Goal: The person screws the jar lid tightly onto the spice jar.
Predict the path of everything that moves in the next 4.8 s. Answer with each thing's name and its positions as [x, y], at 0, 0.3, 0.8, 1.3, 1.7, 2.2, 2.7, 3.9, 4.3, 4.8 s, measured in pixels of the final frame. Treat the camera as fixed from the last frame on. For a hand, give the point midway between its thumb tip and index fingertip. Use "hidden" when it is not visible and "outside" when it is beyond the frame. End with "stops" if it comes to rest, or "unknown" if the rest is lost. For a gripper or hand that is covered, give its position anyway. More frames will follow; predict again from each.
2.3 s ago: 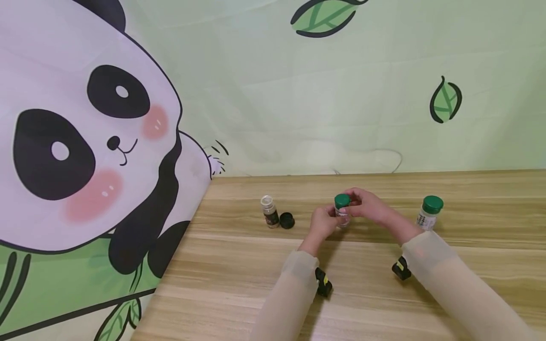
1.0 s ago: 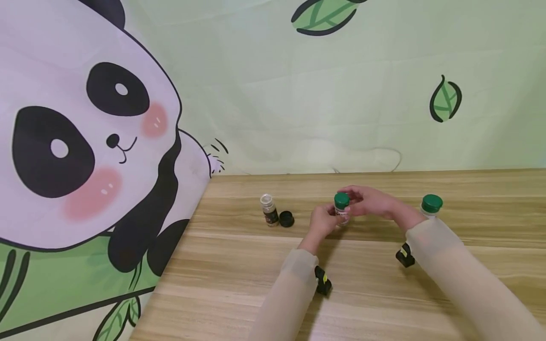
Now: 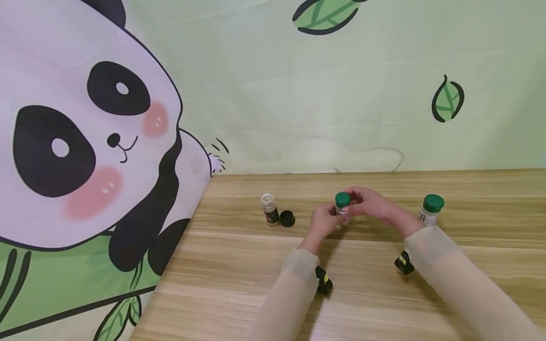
left hand: [339, 209] [339, 209] [339, 209] [339, 209] [339, 209] [339, 209] [339, 209] [338, 210] [336, 204] [328, 204]

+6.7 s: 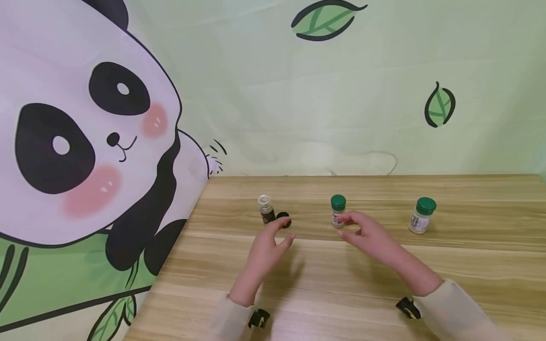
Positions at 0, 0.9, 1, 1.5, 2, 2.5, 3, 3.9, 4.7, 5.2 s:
left hand: [288, 222] [264, 216] [262, 214] [258, 208] [259, 205] [261, 203] [264, 204] [268, 207] stops
right hand: [327, 222] [300, 217] [298, 216] [286, 209] [282, 207] [279, 209] [279, 213] [278, 217] [279, 215] [282, 211]

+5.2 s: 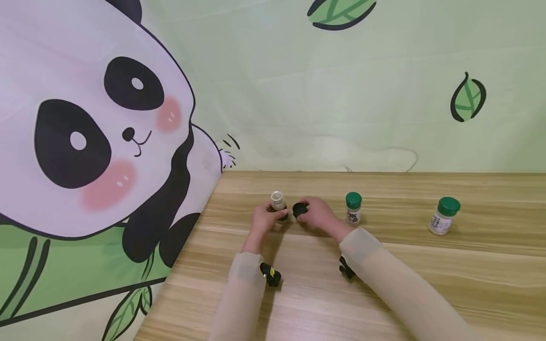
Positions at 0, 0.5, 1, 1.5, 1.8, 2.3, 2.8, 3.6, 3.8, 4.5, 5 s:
black jar lid: [299, 209] [300, 199] [298, 193] [292, 194] [291, 193] [284, 190] [276, 194] stops
right hand: [294, 208] [294, 197] [292, 191] [286, 192] [283, 190] [278, 186] [272, 188] [276, 196] stops

